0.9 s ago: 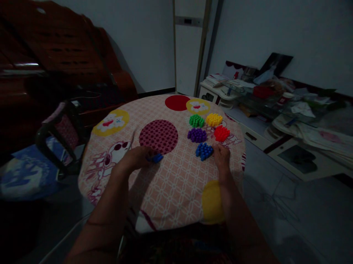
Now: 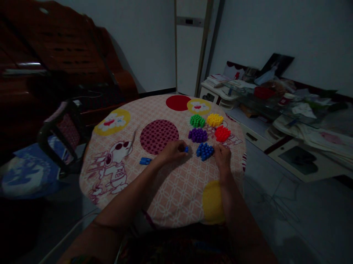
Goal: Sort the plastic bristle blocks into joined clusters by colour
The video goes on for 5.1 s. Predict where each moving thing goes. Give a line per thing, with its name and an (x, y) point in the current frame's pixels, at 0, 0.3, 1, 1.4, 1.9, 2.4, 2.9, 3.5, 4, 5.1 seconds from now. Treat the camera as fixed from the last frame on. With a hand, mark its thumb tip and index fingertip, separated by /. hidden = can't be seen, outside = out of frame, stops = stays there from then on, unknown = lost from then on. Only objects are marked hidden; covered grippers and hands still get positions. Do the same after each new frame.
blue bristle block: (186, 149) (197, 147) (197, 150) (197, 150) (197, 150) hidden hidden hidden hidden hidden
blue bristle block: (146, 161) (146, 161) (146, 161) (146, 158) (184, 150) (204, 154) hidden hidden hidden hidden
blue block cluster: (205, 151) (205, 151) (205, 151) (205, 151) (205, 151) (205, 151) (202, 147) (207, 150) (207, 151) (164, 144)
purple block cluster: (198, 135) (198, 135) (198, 135) (198, 135) (198, 135) (198, 135) (198, 135) (198, 135) (198, 135) (167, 125)
red block cluster: (222, 134) (222, 134) (222, 134) (222, 134) (222, 134) (222, 134) (222, 134) (222, 134) (222, 134) (170, 139)
left hand: (186, 155)/(186, 151) (195, 152)/(196, 147) (182, 150)/(187, 143) (146, 162)/(146, 159) (182, 154)/(187, 147) (205, 159)/(204, 157) (215, 156)/(215, 155) (213, 157)/(211, 156) (206, 155)/(206, 147) (158, 123)/(158, 119)
right hand: (215, 145)/(215, 152) (215, 145)/(214, 152) (215, 145)/(215, 152) (215, 145)/(214, 152) (215, 145)/(214, 152) (216, 145)/(214, 151) (221, 144)/(216, 148) (220, 143)/(214, 149) (221, 144)/(215, 148) (173, 122)/(173, 118)

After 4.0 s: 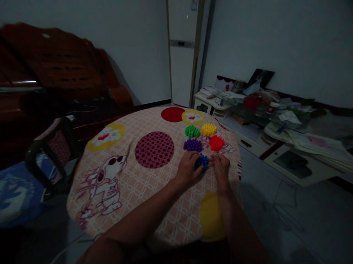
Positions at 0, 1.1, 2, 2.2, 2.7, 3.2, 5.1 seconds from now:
blue block cluster: (202, 161) (160, 156) hidden hidden hidden hidden hidden
purple block cluster: (193, 145) (162, 138) (161, 138) (161, 137) (160, 137) hidden hidden
red block cluster: (217, 143) (165, 151) (163, 157) (162, 157) (150, 156) hidden hidden
green block cluster: (192, 131) (192, 131) (176, 136) (173, 136) (167, 129) hidden hidden
yellow block cluster: (208, 130) (208, 130) (184, 140) (179, 142) (177, 146) hidden hidden
left hand: (202, 165)/(202, 157) (153, 135)/(153, 132) (156, 148)/(151, 136) (158, 137)/(155, 129) (185, 159)/(184, 145) (159, 149)/(161, 142) unknown
right hand: (215, 153)/(211, 158) (168, 134)/(169, 130) unknown

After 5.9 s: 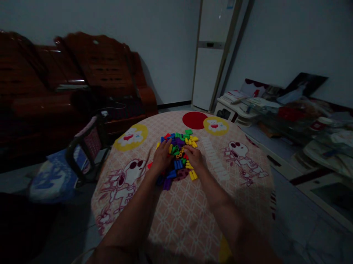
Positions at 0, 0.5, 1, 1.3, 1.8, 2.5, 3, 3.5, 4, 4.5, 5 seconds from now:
yellow bristle block: hidden hidden hidden (188, 143) (214, 138) (212, 142) stops
yellow bristle block: hidden hidden hidden hidden (187, 142) (188, 144) (189, 142) (210, 141) stops
left hand: (172, 155)/(171, 140) (165, 143)/(168, 138) (168, 140)/(169, 136) (188, 148)/(188, 143) (177, 141)/(179, 139) (184, 145)/(187, 140) (187, 143)/(188, 140) (179, 138)/(181, 136) (176, 138)/(178, 136) (193, 143)/(196, 137) (195, 142)/(196, 142)
right hand: (185, 149)/(182, 147) (199, 142)/(197, 142) (200, 140)/(199, 140) (188, 146)/(187, 142) (215, 139)/(215, 140) (218, 138)/(216, 140) (190, 143)/(190, 145) (212, 142)/(213, 143) (213, 144)/(213, 145) (224, 138)/(222, 141) (222, 139)/(220, 142)

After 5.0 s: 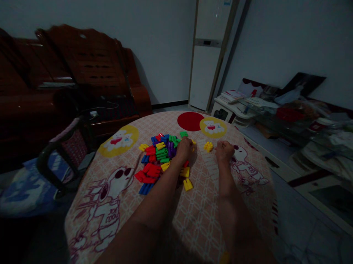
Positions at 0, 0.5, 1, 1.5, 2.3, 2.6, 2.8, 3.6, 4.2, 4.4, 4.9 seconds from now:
yellow bristle block: (194, 142) (195, 143) (207, 150) (206, 149) (206, 150) (206, 150) (206, 150) (206, 150) hidden hidden hidden
yellow bristle block: (143, 147) (143, 147) (143, 147) (143, 147) (144, 147) (144, 147) (147, 145) (200, 151) (205, 148) (204, 147) (207, 146)
left hand: (191, 146)/(192, 146) (191, 144)/(195, 139) (201, 152)/(205, 148) (202, 150)/(204, 142) (158, 140)/(160, 136) (142, 148)/(142, 147) (145, 146)/(143, 145) (199, 155)/(202, 149) (201, 148)/(201, 144) (201, 145)/(198, 145) (193, 138)/(194, 137)
right hand: (220, 142)/(217, 145) (219, 142)/(216, 144) (218, 143)/(214, 146) (217, 144)/(214, 146) (217, 144)/(214, 147) (216, 144)/(214, 148) (216, 144)/(214, 147) (217, 144)/(214, 146) (210, 142)/(210, 141) (202, 152)/(200, 143) (208, 149)/(206, 140)

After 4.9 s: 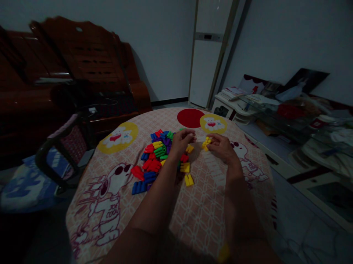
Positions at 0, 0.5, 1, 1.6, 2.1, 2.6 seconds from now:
yellow bristle block: (207, 143) (213, 147) (212, 144) stops
yellow bristle block: (175, 158) (175, 158) (175, 158) (172, 158) (185, 141) (186, 141)
left hand: (193, 135)/(193, 133) (169, 128)/(168, 128) (156, 130)/(155, 128) (155, 128)/(156, 127) (182, 143)/(182, 143) (183, 141)/(182, 143)
right hand: (208, 146)/(206, 137) (213, 146)/(214, 143) (212, 147)/(213, 141) (174, 162)/(172, 160) (188, 144)/(189, 143) (191, 143)/(189, 141)

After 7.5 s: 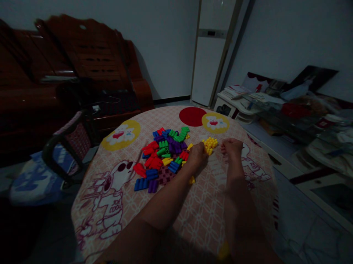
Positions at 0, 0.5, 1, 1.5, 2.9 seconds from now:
yellow bristle block: (168, 161) (168, 161) (168, 161) (168, 161) (201, 135)
left hand: (205, 155)/(205, 152) (204, 155)/(203, 154) (205, 155)/(205, 154) (178, 135)/(177, 136) (204, 136)/(205, 136)

